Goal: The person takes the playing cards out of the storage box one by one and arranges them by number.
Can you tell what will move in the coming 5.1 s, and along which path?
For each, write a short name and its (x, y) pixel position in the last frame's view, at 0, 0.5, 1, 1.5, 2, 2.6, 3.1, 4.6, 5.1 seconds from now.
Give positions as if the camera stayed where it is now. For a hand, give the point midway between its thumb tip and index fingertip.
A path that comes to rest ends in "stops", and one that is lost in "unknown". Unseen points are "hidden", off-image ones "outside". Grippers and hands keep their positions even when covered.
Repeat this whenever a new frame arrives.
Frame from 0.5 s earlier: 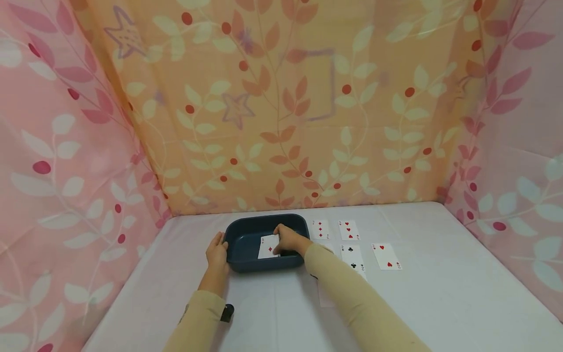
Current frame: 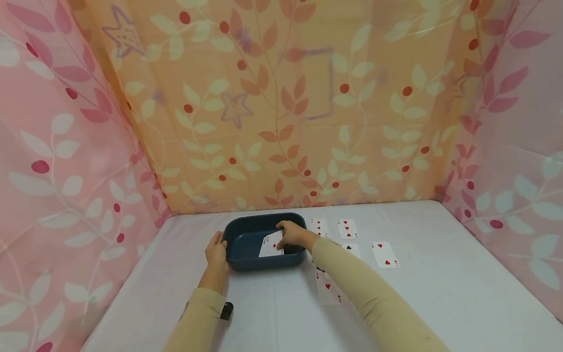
ace of diamonds playing card: (274, 243) (281, 236) (300, 232) (317, 238) (332, 246) (353, 252) (376, 270) (396, 287) (396, 287)
right hand: (274, 238) (281, 230) (299, 226) (318, 232) (333, 238) (354, 245) (377, 260) (364, 247) (308, 226)

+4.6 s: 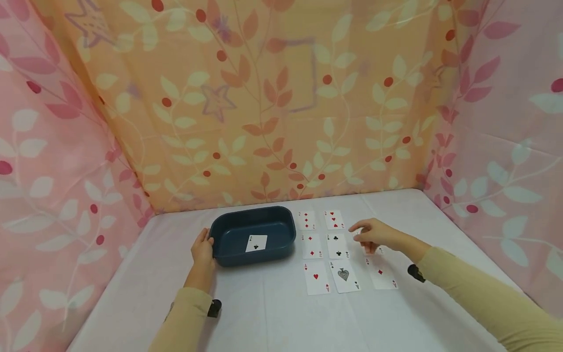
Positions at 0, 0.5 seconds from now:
right hand: (351, 237) (295, 219)

